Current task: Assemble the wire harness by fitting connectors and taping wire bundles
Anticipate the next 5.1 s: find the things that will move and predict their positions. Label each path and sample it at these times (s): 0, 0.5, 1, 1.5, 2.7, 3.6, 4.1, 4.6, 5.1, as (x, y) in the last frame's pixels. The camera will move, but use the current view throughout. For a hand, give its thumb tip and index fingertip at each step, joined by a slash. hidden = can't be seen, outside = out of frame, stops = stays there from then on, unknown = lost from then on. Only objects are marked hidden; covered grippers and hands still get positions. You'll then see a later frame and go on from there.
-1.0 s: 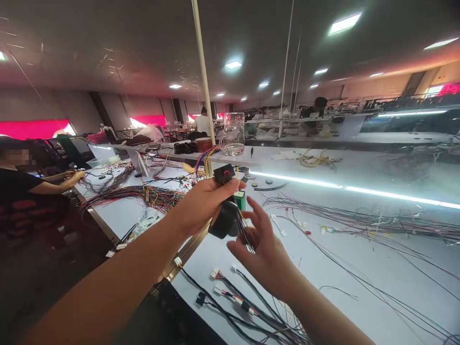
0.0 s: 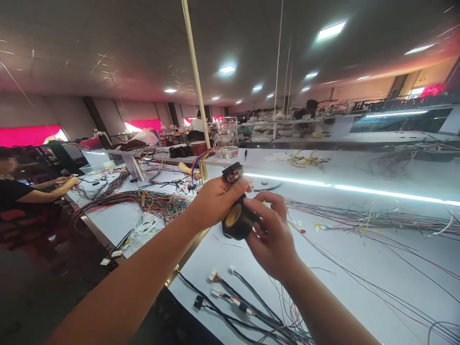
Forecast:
black tape roll: (238, 220) (241, 230) (277, 212) (266, 214) (242, 237) (240, 255) (275, 245) (272, 248) (251, 268)
wire harness with black connector: (257, 222) (257, 235) (263, 222) (256, 225) (250, 226) (247, 236) (252, 230) (249, 230) (257, 239)
left hand: (248, 180)/(253, 190) (256, 189)/(264, 191) (247, 180)/(255, 185) (251, 202)/(259, 204) (242, 200)/(249, 206) (241, 202)/(247, 204) (238, 207)/(247, 214) (253, 231)/(260, 234) (259, 233)/(270, 241)
right hand: (249, 226)/(249, 205) (246, 235)/(242, 225) (265, 218)/(263, 213) (257, 216)/(256, 216) (255, 249)/(255, 223) (254, 250)/(248, 230) (264, 237)/(260, 240) (273, 239)/(261, 234) (247, 270)/(243, 278)

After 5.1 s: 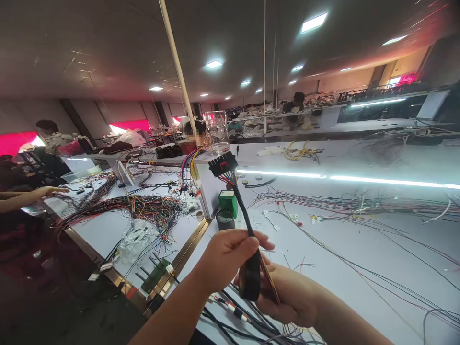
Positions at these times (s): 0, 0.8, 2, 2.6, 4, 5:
black tape roll: (250, 276) (248, 282) (252, 290) (258, 263) (279, 267) (253, 288)
wire harness with black connector: (255, 244) (255, 260) (245, 248) (249, 254) (246, 250) (247, 255)
left hand: (257, 239)/(269, 246) (251, 237)/(260, 244) (232, 227)/(240, 228) (247, 244)/(264, 249) (230, 229)/(240, 228) (246, 247)/(251, 245)
right hand: (246, 279)/(243, 288) (247, 284)/(252, 300) (260, 280)/(252, 270) (251, 271)/(254, 273) (268, 265)/(263, 256) (262, 288)/(253, 276)

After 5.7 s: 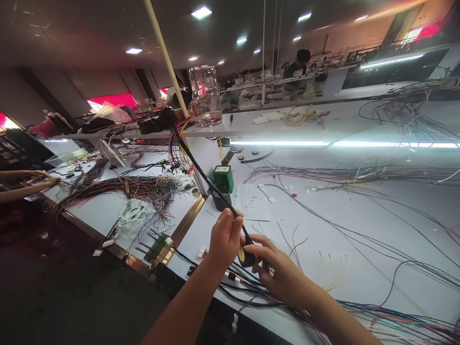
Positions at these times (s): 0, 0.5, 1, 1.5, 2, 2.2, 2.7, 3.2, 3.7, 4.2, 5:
black tape roll: (247, 254) (265, 235) (253, 247) (248, 258) (242, 263) (257, 253) (245, 262) (261, 251) (248, 263) (267, 246) (252, 264)
wire harness with black connector: (242, 228) (242, 231) (241, 236) (249, 244) (238, 236) (239, 241) (248, 246) (251, 255) (254, 254) (250, 249) (260, 259)
left hand: (239, 219)/(243, 224) (224, 213)/(232, 218) (242, 235)/(250, 235) (244, 234)/(250, 237) (240, 235)/(247, 238) (233, 234)/(240, 236) (238, 231)/(243, 234) (236, 238)/(245, 238) (249, 239)/(256, 246) (243, 236)/(250, 241) (241, 236)/(248, 235)
right hand: (262, 266)/(247, 249) (260, 239)/(256, 242) (251, 253)/(249, 249) (258, 272)/(251, 266) (251, 262)/(237, 250) (260, 257)/(254, 241) (258, 266)/(250, 246) (260, 252)/(258, 249) (260, 258)/(255, 243) (269, 253)/(260, 246) (272, 272)/(267, 273)

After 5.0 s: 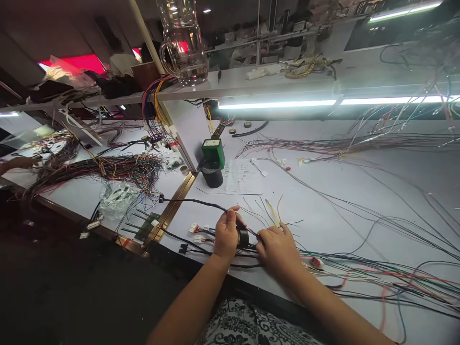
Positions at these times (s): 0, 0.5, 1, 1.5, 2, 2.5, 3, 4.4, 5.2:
black tape roll: (242, 237) (237, 239) (238, 242) (261, 230) (243, 238) (248, 245) (251, 242) hidden (259, 256)
wire harness with black connector: (251, 231) (249, 232) (248, 234) (242, 231) (248, 226) (245, 227) (253, 231) (266, 252) (256, 239)
left hand: (232, 211)/(238, 210) (226, 210)/(231, 212) (241, 220)/(244, 224) (237, 223)/(244, 228) (244, 215)/(248, 217) (248, 223)/(253, 234) (253, 234)/(260, 234) (260, 237)/(264, 241) (258, 238)/(261, 243)
right hand: (262, 242)/(257, 243) (258, 240)/(253, 228) (256, 242)/(256, 245) (264, 235)/(254, 226) (259, 237)/(249, 226) (264, 240)/(244, 233) (250, 225)/(245, 222) (279, 265)/(275, 262) (272, 258)/(265, 253)

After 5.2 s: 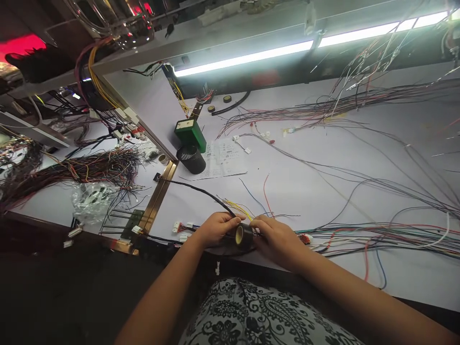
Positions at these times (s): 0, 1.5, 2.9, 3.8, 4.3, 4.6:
black tape roll: (244, 237) (260, 216) hidden hidden (245, 232) (249, 237)
wire harness with black connector: (240, 220) (251, 229) (252, 226) (252, 224) stops
left hand: (242, 219)/(247, 223) (233, 226)/(242, 229) (245, 223)/(251, 222) (251, 218)/(252, 219) (253, 221)/(255, 220) (249, 220)/(249, 220)
right hand: (258, 236)/(250, 232) (266, 220)/(258, 210) (259, 224)/(259, 221) (252, 231)/(254, 227) (254, 228)/(252, 232) (255, 238)/(252, 232)

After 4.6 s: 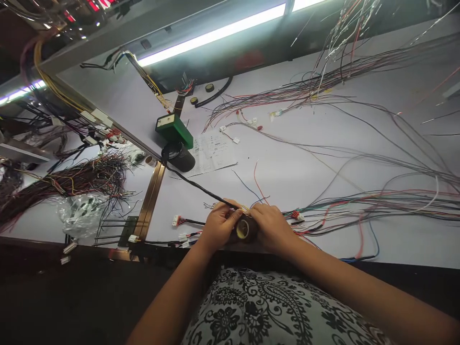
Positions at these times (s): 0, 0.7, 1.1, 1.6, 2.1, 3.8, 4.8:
black tape roll: (246, 228) (252, 208) (247, 213) (239, 220) (249, 223) hidden (294, 180)
wire harness with black connector: (246, 212) (246, 225) (254, 228) (247, 211) (242, 209) (248, 220) (245, 222)
left hand: (242, 212)/(243, 211) (243, 227)/(247, 224) (251, 231)/(251, 230) (245, 205)/(247, 211) (245, 206)/(245, 208) (253, 221)/(249, 221) (185, 195)/(182, 196)
right hand: (251, 228)/(248, 223) (256, 204)/(242, 198) (230, 204)/(223, 200) (254, 225)/(246, 227) (261, 224)/(253, 211) (269, 224)/(260, 223) (254, 223)/(249, 222)

